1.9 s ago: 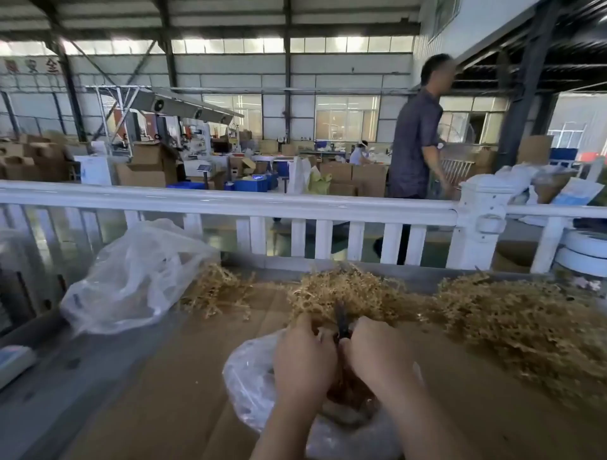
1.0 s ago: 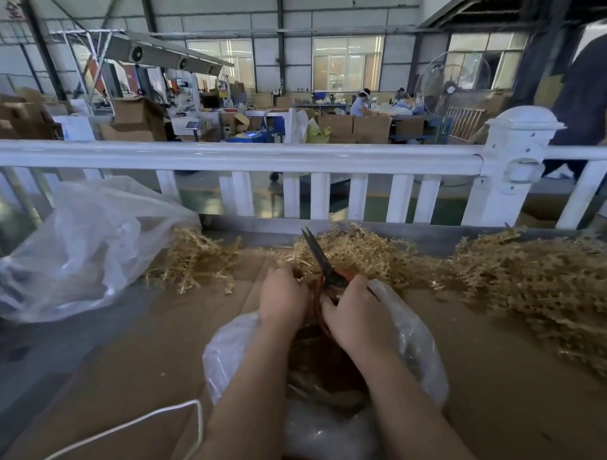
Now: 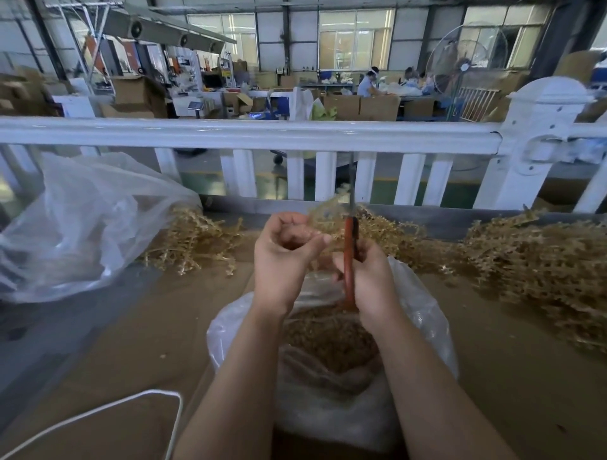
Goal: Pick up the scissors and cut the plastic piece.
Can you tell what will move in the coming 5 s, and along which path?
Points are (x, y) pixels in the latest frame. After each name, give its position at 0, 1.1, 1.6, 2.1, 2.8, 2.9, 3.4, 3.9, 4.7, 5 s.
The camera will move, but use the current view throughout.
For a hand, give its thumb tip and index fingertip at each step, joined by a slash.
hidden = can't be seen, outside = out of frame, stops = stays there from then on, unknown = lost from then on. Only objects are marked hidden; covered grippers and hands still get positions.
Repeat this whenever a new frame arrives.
red-handled scissors: (351, 228) (377, 221) (373, 223) (374, 221) (367, 220) (368, 220) (356, 222) (332, 248) (322, 256) (318, 259)
golden plastic sprig: (324, 220) (331, 228) (324, 243) (318, 238) (309, 247) (309, 245) (308, 244) (304, 251) (258, 222) (253, 223)
left hand: (328, 240)/(308, 223) (319, 237)/(309, 235) (323, 245)/(320, 249) (335, 237)/(304, 215) (330, 274)/(322, 267) (327, 266)/(322, 264) (323, 268)/(319, 267) (319, 265)/(315, 274) (289, 235)/(282, 230) (286, 238)/(280, 230)
right hand: (331, 252)/(339, 245) (331, 240)/(339, 233) (332, 239)/(345, 238) (335, 243)/(351, 237) (331, 245)/(342, 238) (331, 246)/(342, 238) (323, 254)/(338, 247) (330, 272)/(345, 265) (298, 280)/(324, 266) (295, 284)/(325, 271)

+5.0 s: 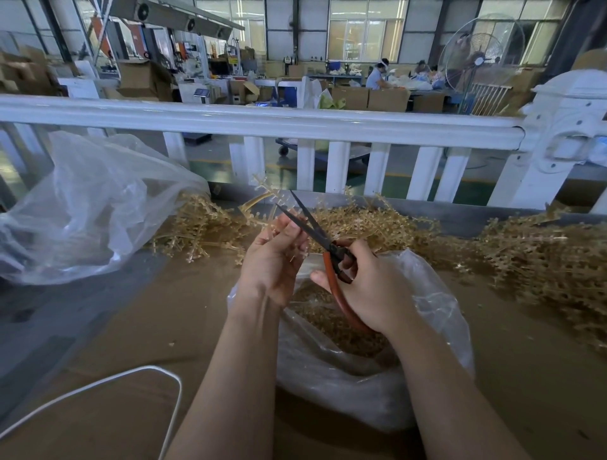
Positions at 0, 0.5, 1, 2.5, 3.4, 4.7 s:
red-handled scissors: (334, 249) (332, 249) (335, 248) (334, 246) (348, 226) (364, 218)
golden plastic sprig: (268, 210) (267, 212) (268, 211) (275, 206) (301, 225) (311, 235)
left hand: (302, 227)/(296, 218) (303, 231)/(300, 224) (305, 228)/(303, 222) (307, 230)/(301, 223) (325, 244)/(322, 235) (332, 240)/(331, 243)
right hand: (310, 274)/(339, 263) (313, 276)/(346, 261) (314, 277)/(347, 266) (314, 275)/(350, 266) (325, 249)/(342, 250) (341, 245)/(350, 239)

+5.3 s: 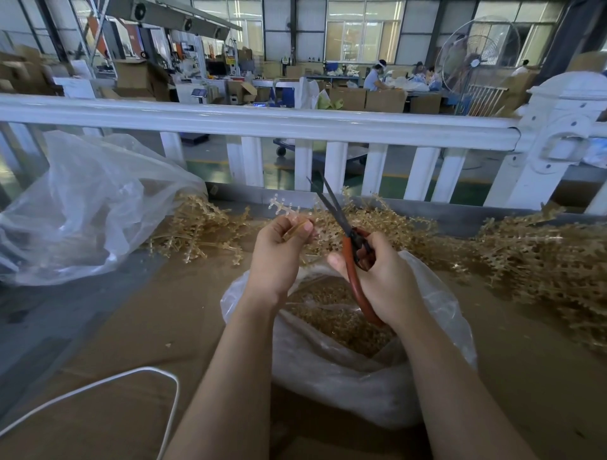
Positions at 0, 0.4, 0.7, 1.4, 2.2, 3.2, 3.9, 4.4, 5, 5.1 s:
red-handled scissors: (354, 237) (341, 248) stops
golden plastic sprig: (294, 220) (291, 221) (290, 220) (292, 219) (294, 225) (297, 234) (300, 234) (304, 238) (306, 246) (306, 246)
left hand: (306, 224)/(313, 228) (303, 224)/(316, 222) (305, 222)/(315, 221) (304, 228)/(316, 222) (307, 232)/(318, 225) (304, 230)/(312, 228) (303, 230)/(310, 224) (315, 235)/(321, 231) (306, 222)/(314, 222) (305, 224)/(311, 225)
right hand: (325, 256)/(350, 255) (319, 271)/(350, 262) (320, 272)/(351, 264) (319, 273)/(355, 263) (318, 276)/(353, 268) (320, 269)/(357, 259) (322, 273)/(358, 267) stops

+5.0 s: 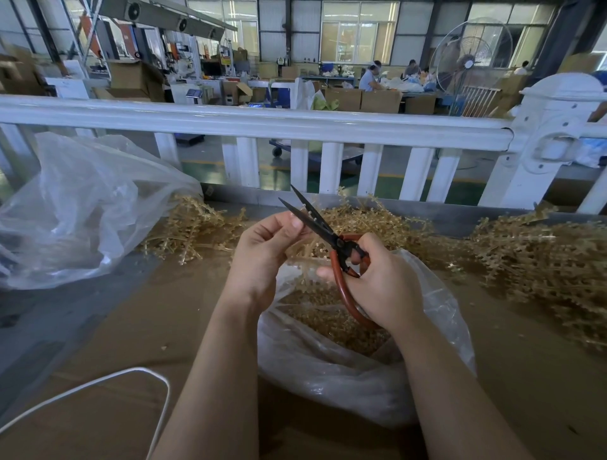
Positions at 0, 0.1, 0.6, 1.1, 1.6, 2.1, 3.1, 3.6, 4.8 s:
red-handled scissors: (340, 245) (338, 246) (339, 246) (339, 245) (337, 246) (337, 246) (339, 245) (347, 235) (379, 214)
golden plastic sprig: (303, 247) (302, 247) (304, 246) (307, 248) (307, 249) (307, 249) (308, 251) (311, 253) (340, 234)
left hand: (302, 222)/(310, 222) (301, 224)/(307, 225) (299, 225)/(308, 226) (302, 230)/(308, 229) (300, 230)/(306, 232) (301, 229)/(306, 231) (308, 231)/(307, 235) (303, 228)/(307, 228) (346, 255)/(339, 255)
right hand: (318, 270)/(354, 263) (317, 273)/(353, 264) (317, 273)/(353, 265) (319, 271)/(356, 263) (317, 272)/(355, 262) (316, 273)/(353, 267) (318, 272)/(355, 264) (321, 254)/(343, 256) (352, 233)/(353, 238)

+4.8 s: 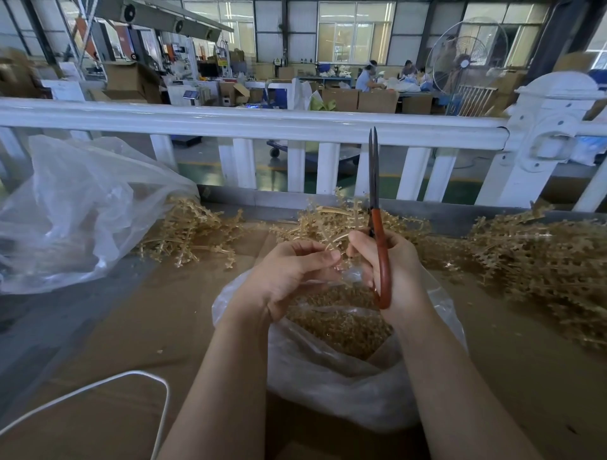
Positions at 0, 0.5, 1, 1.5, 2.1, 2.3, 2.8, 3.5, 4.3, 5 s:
red-handled scissors: (375, 214) (368, 214) (359, 219) (344, 234) (333, 252) stops
golden plastic sprig: (336, 235) (329, 228) (314, 223) (280, 211) (263, 206) (262, 206) (262, 203) (260, 204) stops
left hand: (342, 256)/(335, 256) (333, 242)/(332, 250) (332, 241)/(333, 244) (302, 231)/(300, 233) (289, 231)/(289, 225) (293, 227)/(294, 229) (292, 227)/(297, 220) (293, 227)/(298, 218) (286, 231)/(288, 228) (285, 238)/(274, 216)
right hand: (348, 234)/(350, 239) (336, 246)/(352, 241) (334, 245)/(344, 244) (318, 258)/(334, 251) (309, 276)/(332, 264) (307, 280)/(333, 266) (307, 279)/(334, 268) (306, 278)/(331, 263) (313, 279)/(343, 268) (313, 282)/(343, 269)

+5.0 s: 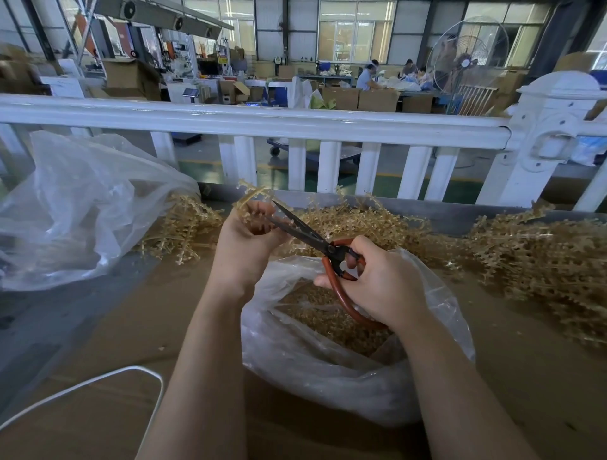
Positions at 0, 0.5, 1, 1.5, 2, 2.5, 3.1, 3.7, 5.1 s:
golden plastic sprig: (257, 202) (256, 204) (256, 205) (267, 209) (263, 210) (270, 215) (284, 220) (290, 217) (295, 208)
left hand: (287, 235)/(276, 213) (292, 235)/(279, 217) (292, 233)/(279, 215) (294, 229)/(291, 232) (291, 229)/(288, 228) (287, 239)/(298, 235) (299, 242)/(303, 235) (298, 230)/(302, 235) (298, 224)/(301, 223)

